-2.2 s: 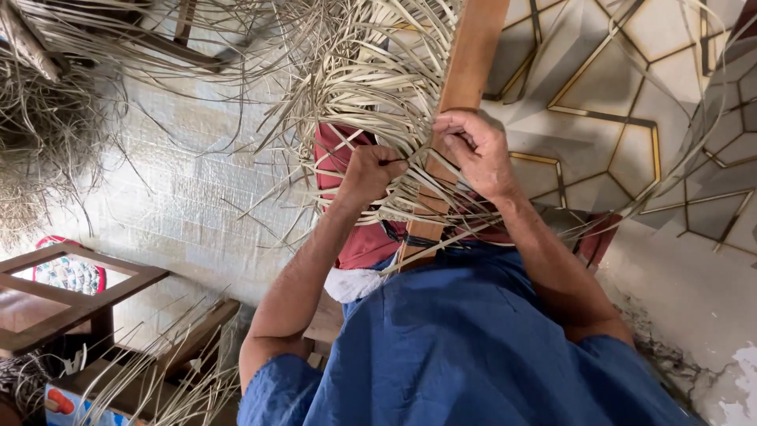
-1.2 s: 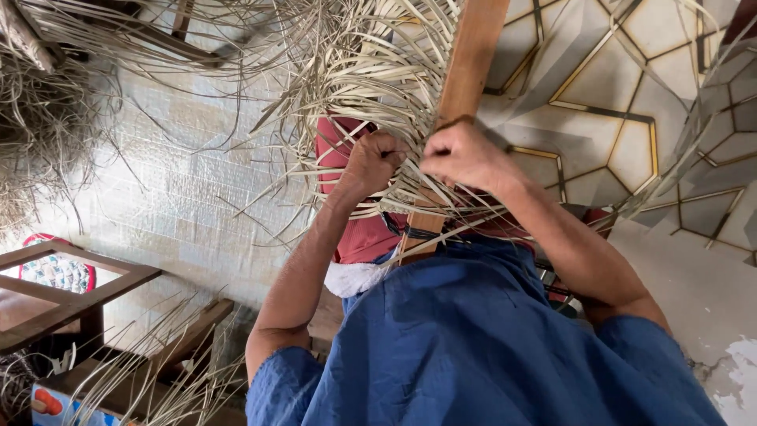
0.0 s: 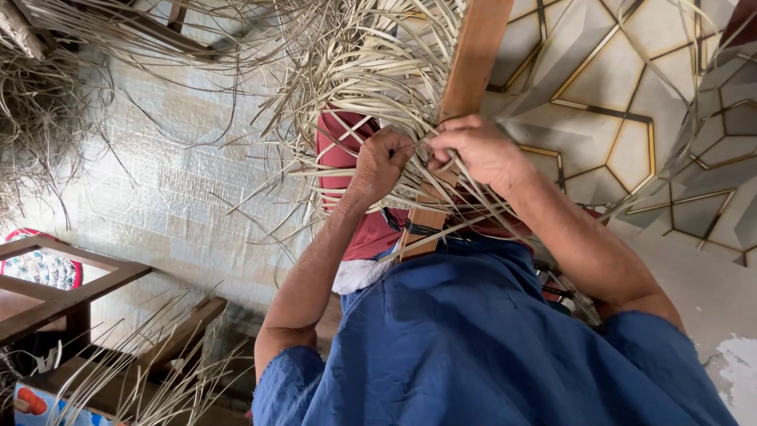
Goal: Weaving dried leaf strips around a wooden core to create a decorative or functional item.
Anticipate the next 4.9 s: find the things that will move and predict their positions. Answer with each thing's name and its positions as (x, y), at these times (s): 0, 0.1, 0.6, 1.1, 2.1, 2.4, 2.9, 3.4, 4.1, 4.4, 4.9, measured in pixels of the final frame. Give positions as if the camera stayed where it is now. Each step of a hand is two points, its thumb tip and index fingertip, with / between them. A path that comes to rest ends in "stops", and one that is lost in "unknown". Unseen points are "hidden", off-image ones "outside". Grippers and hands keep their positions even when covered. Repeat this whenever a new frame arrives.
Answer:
left hand: (414, 151)/(414, 149) (416, 152)/(413, 151) (416, 145)/(418, 153) (420, 146)/(413, 157) (421, 142)/(412, 154) (421, 146)/(403, 155) (421, 141)/(407, 155) (422, 135)/(407, 154) (421, 144)/(414, 153) (427, 137)/(410, 150) (432, 139)/(418, 151)
right hand: (432, 146)/(441, 151) (433, 133)/(438, 136) (414, 130)/(427, 140) (417, 170)/(428, 165) (444, 151)/(445, 152) (433, 113)/(433, 116) (431, 127)/(420, 124) (430, 158)/(438, 158) (416, 170)/(431, 162) (444, 151)/(458, 134) (436, 116)/(441, 127)

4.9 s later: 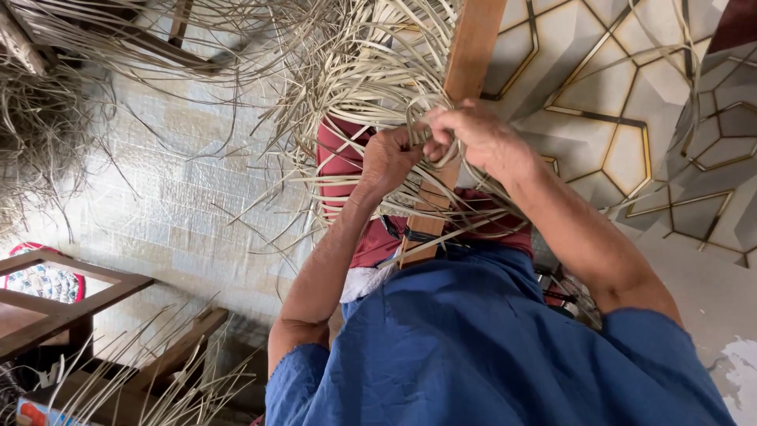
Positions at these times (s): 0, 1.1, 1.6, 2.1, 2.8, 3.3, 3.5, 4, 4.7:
left hand: (427, 147)/(414, 159) (427, 144)/(408, 157) (427, 143)/(421, 146) (425, 134)/(413, 150) (326, 16)/(331, 33) (424, 150)/(406, 157) (419, 148)/(408, 159) (414, 134)/(399, 157) (435, 135)/(431, 146)
right hand: (431, 125)/(436, 136) (420, 133)/(447, 137) (502, 124)/(509, 123) (611, 131)/outside (460, 175)/(458, 186) (428, 140)/(428, 141) (425, 130)/(433, 134) (437, 148)/(446, 142) (439, 150)/(443, 140)

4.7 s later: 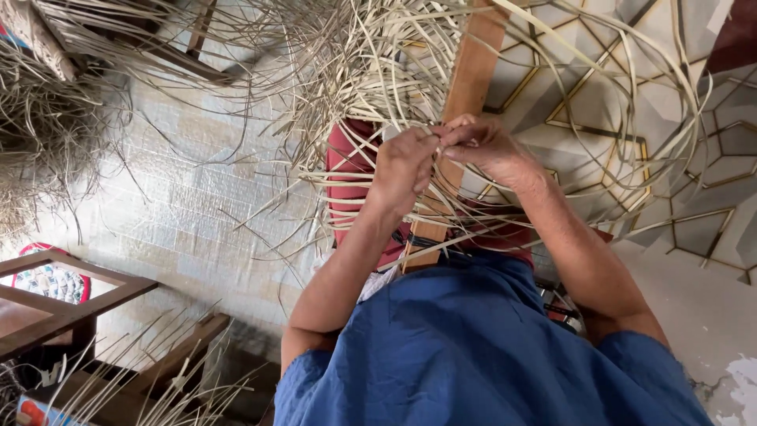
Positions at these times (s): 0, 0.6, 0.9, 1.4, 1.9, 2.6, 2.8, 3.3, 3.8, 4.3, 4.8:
left hand: (439, 140)/(435, 151) outside/(60, 380) (239, 157)/(191, 159) (420, 155)/(408, 154) (400, 160)/(400, 171) (403, 159)/(412, 159) (409, 159)/(417, 155) (417, 156)/(416, 161) (418, 157)/(418, 159) (417, 159)/(413, 160) (417, 152)/(419, 158)
right hand: (443, 156)/(447, 147) (431, 166)/(431, 163) (419, 145)/(415, 127) (394, 145)/(385, 127) (401, 70)/(394, 51) (406, 126)/(413, 122) (414, 149)/(426, 151) (422, 169)/(428, 165) (426, 159)/(432, 175) (428, 136)/(425, 135) (421, 138)/(418, 136)

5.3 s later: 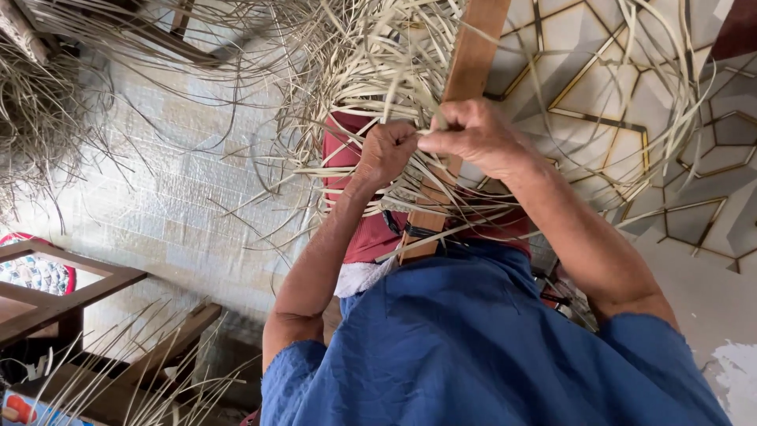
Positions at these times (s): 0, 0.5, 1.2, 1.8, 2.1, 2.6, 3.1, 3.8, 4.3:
left hand: (418, 138)/(416, 146) (420, 138)/(411, 151) (424, 138)/(415, 149) (421, 136)/(398, 144) (421, 137)/(400, 146) (428, 128)/(405, 143) stops
right hand: (421, 145)/(431, 137) (438, 161)/(451, 157) (425, 102)/(442, 111) (417, 101)/(427, 108) (414, 97)/(427, 105) (431, 138)/(452, 132) (448, 145)/(452, 143) (430, 104)/(429, 107) (426, 108)/(425, 96)

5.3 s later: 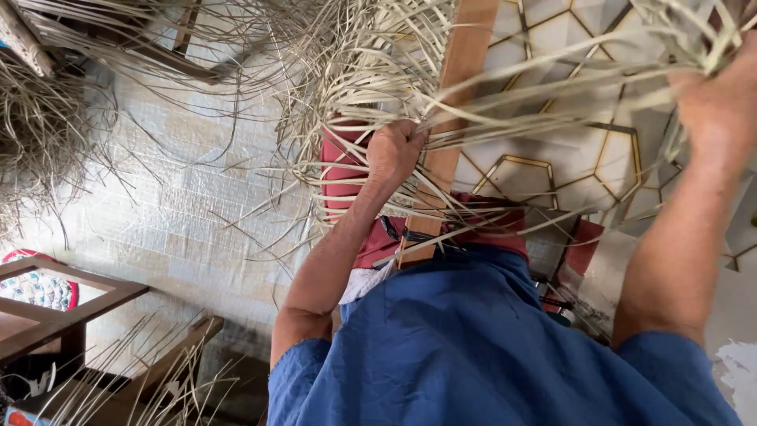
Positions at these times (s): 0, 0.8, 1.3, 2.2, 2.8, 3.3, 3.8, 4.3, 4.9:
left hand: (425, 138)/(417, 144) (416, 114)/(411, 121) (293, 6)/(293, 9) (416, 150)/(411, 150) (420, 129)/(406, 143) (427, 138)/(413, 142) (428, 139)/(424, 123) (217, 209)/(234, 251) (421, 144)/(400, 143)
right hand: (678, 69)/(708, 48) (462, 171)/(462, 170) (453, 167)/(459, 178) (438, 108)/(437, 118) (434, 136)/(426, 130) (424, 130)/(424, 127) (427, 140)/(430, 130) (428, 145)/(428, 142) (402, 114)/(407, 123)

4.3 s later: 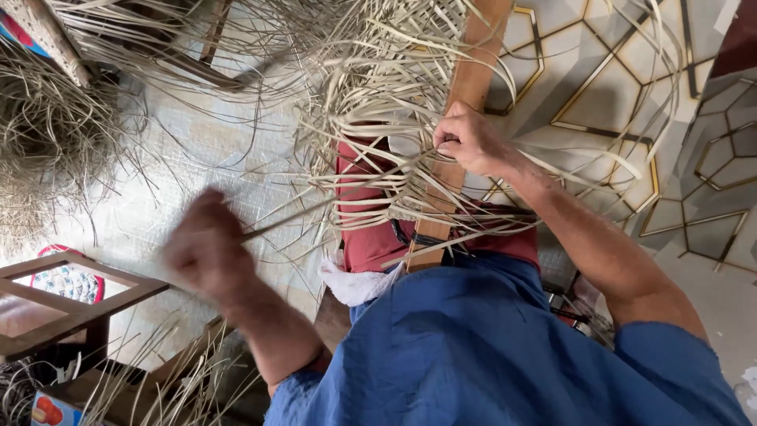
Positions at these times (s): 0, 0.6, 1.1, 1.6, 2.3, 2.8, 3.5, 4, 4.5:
left hand: (231, 205)/(245, 246) (429, 148)/(409, 147) (409, 155)/(412, 156) (415, 155)/(418, 156) (415, 156)/(423, 153) (425, 148)/(422, 163) (421, 155)/(419, 157) (421, 150)/(419, 159) (425, 148)/(416, 162)
right hand: (438, 150)/(438, 147) (411, 120)/(416, 128) (407, 121)/(403, 105) (556, 159)/(560, 154) (424, 134)/(434, 133) (428, 168)/(433, 164) (434, 133)/(430, 133) (423, 132)/(428, 136) (418, 165)/(436, 161)

